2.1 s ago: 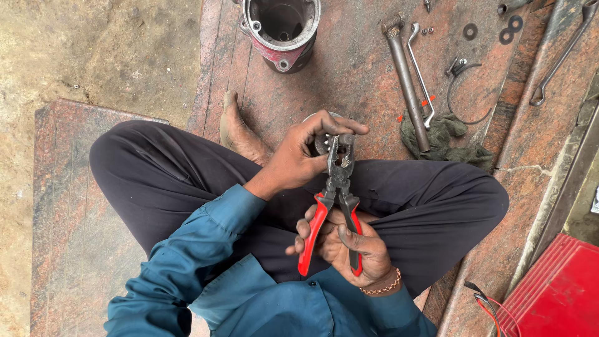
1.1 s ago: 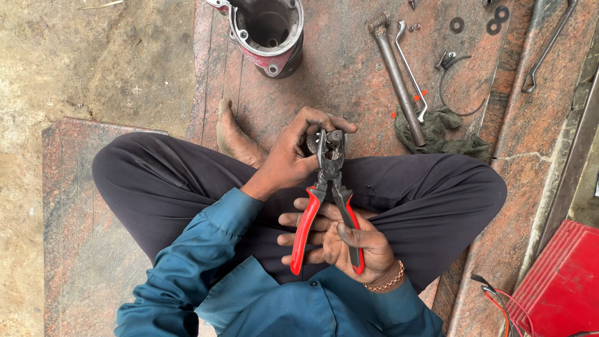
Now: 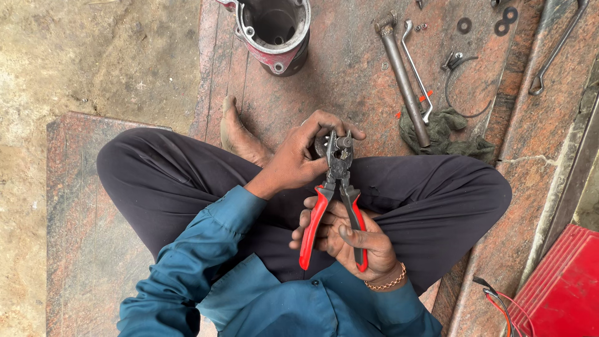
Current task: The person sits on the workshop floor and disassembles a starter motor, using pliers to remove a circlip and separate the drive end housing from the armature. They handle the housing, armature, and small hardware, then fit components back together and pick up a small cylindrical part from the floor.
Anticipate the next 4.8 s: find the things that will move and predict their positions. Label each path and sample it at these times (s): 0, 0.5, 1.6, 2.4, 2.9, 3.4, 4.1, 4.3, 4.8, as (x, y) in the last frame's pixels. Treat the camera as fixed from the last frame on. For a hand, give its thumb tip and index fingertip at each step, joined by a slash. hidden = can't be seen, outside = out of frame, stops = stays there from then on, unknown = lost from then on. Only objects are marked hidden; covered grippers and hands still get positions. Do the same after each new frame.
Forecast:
red-handled pliers: (337, 192) (332, 202) (334, 195) (336, 200) (335, 204) stops
left hand: (345, 154)/(338, 134) (337, 163)/(333, 130) (332, 164)/(337, 141) (341, 165)/(339, 142) (341, 165)/(341, 144) (339, 167)/(342, 145) (337, 167)/(342, 145) (340, 169)/(344, 147) (342, 167)/(342, 146)
right hand: (344, 228)/(307, 200) (343, 246)/(300, 222) (341, 239)/(303, 203) (340, 244)/(302, 210) (336, 249)/(300, 212) (335, 248)/(295, 218) (334, 251)/(295, 221) stops

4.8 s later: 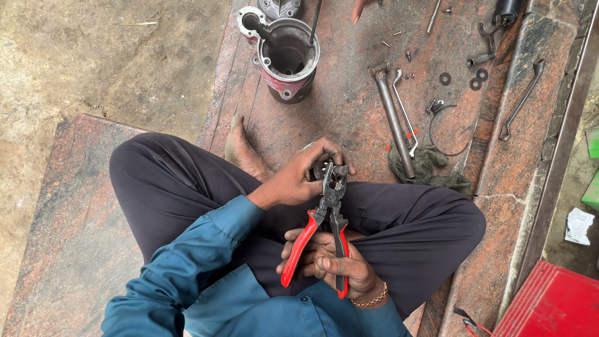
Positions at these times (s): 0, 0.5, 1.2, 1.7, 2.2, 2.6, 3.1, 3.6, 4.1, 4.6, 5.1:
red-handled pliers: (327, 218) (326, 219) (322, 215) (323, 215) (319, 224) (315, 224) (315, 219) (319, 231) (323, 232) (321, 219) (315, 218)
starter drive assembly with pinion gear and shaft: (325, 168) (325, 169) (326, 165) (312, 167) stops
left hand: (337, 183)/(338, 164) (335, 184)/(337, 164) (330, 183)/(342, 139) (311, 199)/(345, 212) (340, 226)/(334, 232) (336, 223)/(334, 232) (334, 216)/(334, 231) (339, 222)/(337, 236) (347, 229)/(351, 229) (347, 210)/(346, 209) (305, 173)/(306, 183)
right hand: (325, 262)/(289, 236) (323, 262)/(289, 239) (324, 265)/(292, 235) (325, 262)/(291, 234) (322, 273)/(289, 248) (317, 261)/(280, 238) (333, 235)/(297, 237) (342, 268)/(282, 274) (339, 293)/(283, 278) (328, 277)/(289, 266) (326, 280)/(274, 260)

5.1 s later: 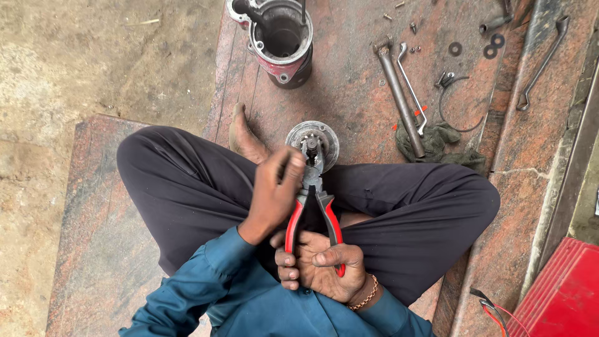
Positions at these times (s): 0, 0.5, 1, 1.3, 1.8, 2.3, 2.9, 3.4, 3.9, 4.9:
red-handled pliers: (313, 199) (299, 206) (293, 204) (298, 206) (316, 207) (316, 201) (330, 198) (383, 190) (375, 109) (388, 117)
left hand: (302, 155)/(305, 166) (307, 201)/(323, 206) (309, 193)/(311, 203) (309, 196)/(314, 209) (331, 190)/(344, 207) (321, 172)/(338, 205) (325, 156)/(341, 132) (332, 153)/(338, 131) (318, 145)/(329, 121) (313, 151)/(323, 135)
right hand: (325, 260)/(275, 242) (310, 259)/(268, 250) (329, 226)/(267, 246) (305, 249)/(272, 250) (324, 244)/(286, 256) (324, 233)/(283, 250) (339, 234)/(293, 245) (358, 231)/(346, 198) (381, 131)/(390, 110) (375, 147)/(374, 125)

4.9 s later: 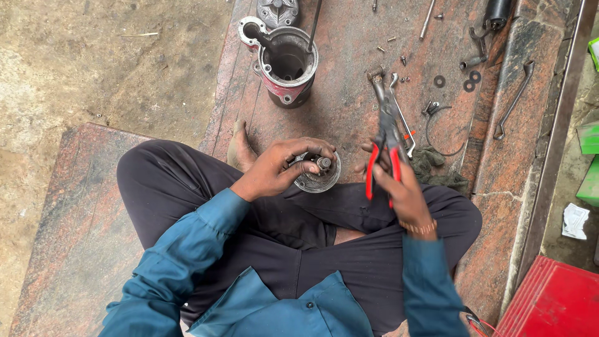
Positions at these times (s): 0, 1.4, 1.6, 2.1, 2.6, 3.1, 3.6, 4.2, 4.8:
red-handled pliers: (387, 140) (369, 163) (368, 162) (373, 165) (368, 157) (371, 173) (368, 163) (357, 179) (360, 160)
starter drive assembly with pinion gear and shaft: (317, 167) (301, 170) (300, 175) (312, 166) (304, 159) (306, 178) (300, 178) (299, 168) (296, 173)
left hand: (319, 170)/(328, 155) (318, 158)/(331, 144) (320, 165)/(335, 154) (338, 198)/(334, 132) (332, 167)/(325, 136) (326, 181)/(331, 152) (325, 181)/(329, 148) (329, 170)/(313, 140) (330, 178)/(325, 150)
right hand: (374, 168)/(372, 148) (389, 184)/(379, 139) (386, 172)/(375, 139) (388, 183)/(388, 151) (386, 175)/(380, 144) (376, 177)/(376, 152) (386, 183)/(378, 155) (371, 197)/(371, 166) (381, 174)/(368, 144)

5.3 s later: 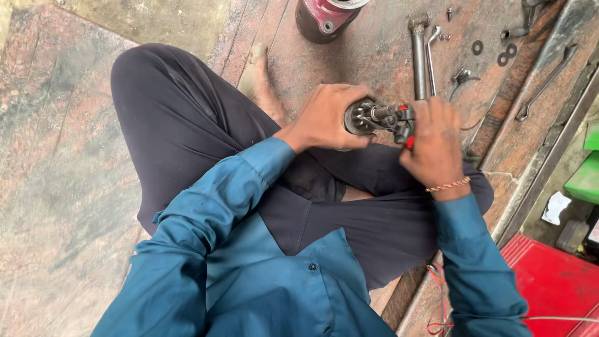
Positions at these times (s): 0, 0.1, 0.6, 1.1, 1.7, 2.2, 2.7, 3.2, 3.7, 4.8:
red-handled pliers: (401, 124) (407, 122) (396, 140) (387, 146) (384, 112) (392, 99) (387, 106) (398, 118) (391, 97) (395, 88)
starter drive assembly with pinion gear and shaft: (360, 118) (364, 118) (355, 116) (353, 111) (343, 102) (347, 102) (342, 103) (349, 102) (349, 111) (364, 98)
left hand: (368, 140)/(368, 105) (371, 139)/(372, 102) (357, 140)/(375, 83) (363, 130)/(361, 90) (359, 123)/(355, 78) (359, 122)/(354, 84) (356, 122)/(350, 72) (366, 122)/(356, 85) (353, 137)/(368, 99) (382, 120)/(378, 81)
right hand: (413, 137)/(414, 100) (418, 140)/(416, 108) (404, 156)/(418, 128) (382, 171)/(406, 147) (394, 139)/(406, 94) (404, 111)/(399, 78) (402, 126)/(407, 87) (408, 141)/(416, 109) (401, 111)/(406, 77) (382, 98)/(394, 80)

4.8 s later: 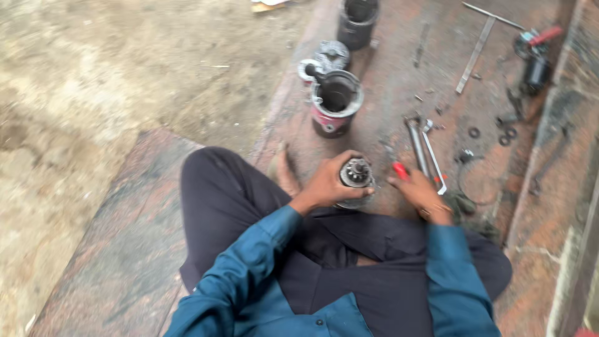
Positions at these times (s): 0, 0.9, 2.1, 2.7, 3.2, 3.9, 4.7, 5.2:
starter drive assembly with pinion gear and shaft: (356, 176) (372, 180) (365, 171) (363, 169) (363, 166) (358, 158) (365, 165) (366, 167)
left hand: (372, 192)/(366, 163) (371, 206)/(376, 144) (363, 195)/(363, 142) (364, 193)/(364, 141) (366, 190)/(363, 142) (363, 185)/(362, 140) (366, 190)/(369, 148) (367, 191)/(370, 149)
right hand: (389, 177)/(400, 162) (365, 192)/(376, 163) (430, 152)/(399, 142) (405, 155)/(393, 152) (383, 170)/(381, 154) (363, 176)/(378, 168) (364, 168)/(375, 149) (367, 169)/(377, 153)

